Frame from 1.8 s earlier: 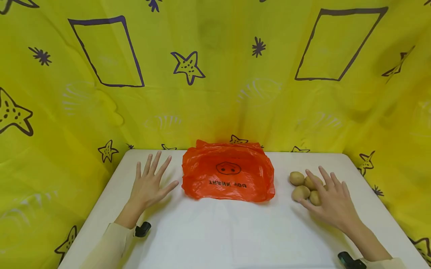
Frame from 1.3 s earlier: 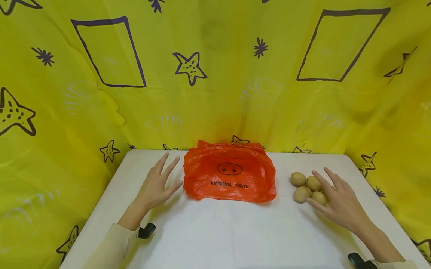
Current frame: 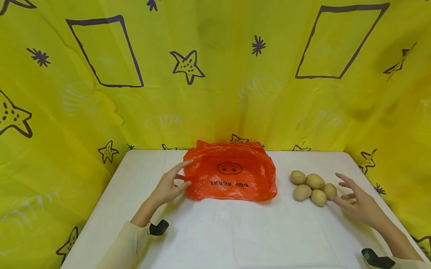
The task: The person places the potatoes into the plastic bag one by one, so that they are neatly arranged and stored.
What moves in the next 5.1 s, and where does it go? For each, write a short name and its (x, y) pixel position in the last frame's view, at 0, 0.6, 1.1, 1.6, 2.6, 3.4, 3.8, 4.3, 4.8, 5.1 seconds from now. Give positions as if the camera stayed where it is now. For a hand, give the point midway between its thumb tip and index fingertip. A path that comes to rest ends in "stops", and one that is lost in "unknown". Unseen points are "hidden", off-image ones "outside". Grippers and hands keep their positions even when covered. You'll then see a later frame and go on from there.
small round potato: (330, 191) (330, 191) (330, 191) (330, 191) (333, 187) (329, 181) (325, 180) (320, 180) (311, 178) (303, 178)
right hand: (338, 186) (334, 191) (333, 192) (334, 192) (337, 187) (334, 181) (330, 180) (324, 180) (316, 180) (307, 180)

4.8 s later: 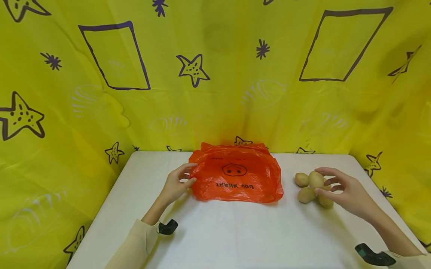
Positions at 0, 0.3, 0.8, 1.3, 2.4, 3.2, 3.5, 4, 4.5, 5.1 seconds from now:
small round potato: (316, 180) (307, 180) (290, 178) (265, 179) (226, 176) (218, 175) (217, 175) (216, 175) (214, 175) (212, 175)
right hand: (320, 182) (311, 181) (294, 179) (268, 181) (228, 178) (219, 175) stops

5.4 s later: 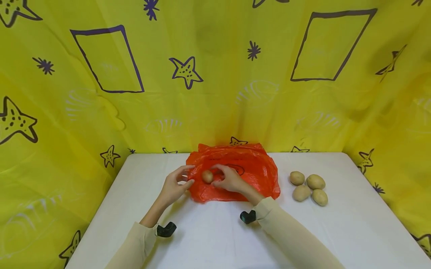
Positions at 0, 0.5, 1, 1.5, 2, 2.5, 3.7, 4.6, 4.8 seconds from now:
right hand: (214, 177) (217, 180) (219, 184) (223, 185) (234, 184) (255, 180) (306, 174) (320, 177) (321, 177)

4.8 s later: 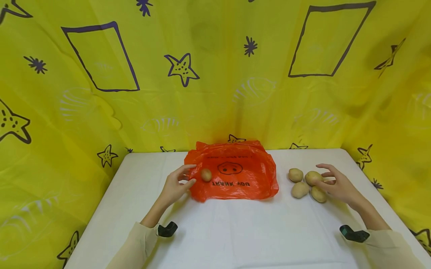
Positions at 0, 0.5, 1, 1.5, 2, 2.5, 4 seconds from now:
oval potato: (314, 179) (314, 179) (314, 178) (314, 178) (317, 177) (318, 172) (307, 171)
right hand: (319, 174) (318, 175) (317, 177) (317, 177) (318, 175) (321, 171) (310, 171)

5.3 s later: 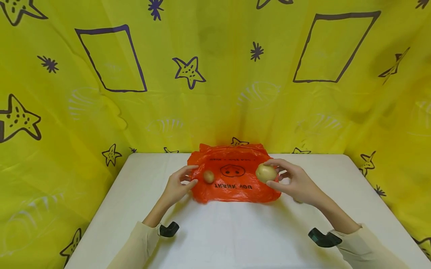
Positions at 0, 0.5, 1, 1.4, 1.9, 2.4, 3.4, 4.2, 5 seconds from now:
oval potato: (266, 173) (249, 176) (234, 176) (228, 176) (226, 175) (224, 174) stops
right hand: (270, 175) (251, 178) (236, 178) (229, 177) (226, 176) stops

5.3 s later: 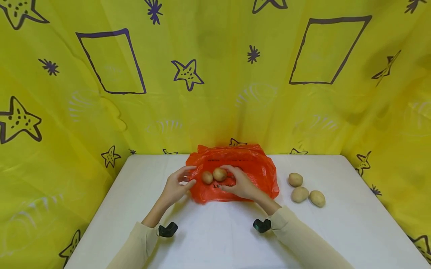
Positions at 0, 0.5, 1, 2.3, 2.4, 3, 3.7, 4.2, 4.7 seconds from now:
right hand: (223, 178) (224, 179) (226, 175) (270, 155) (275, 156) (296, 163) (298, 174) (297, 177) (296, 178)

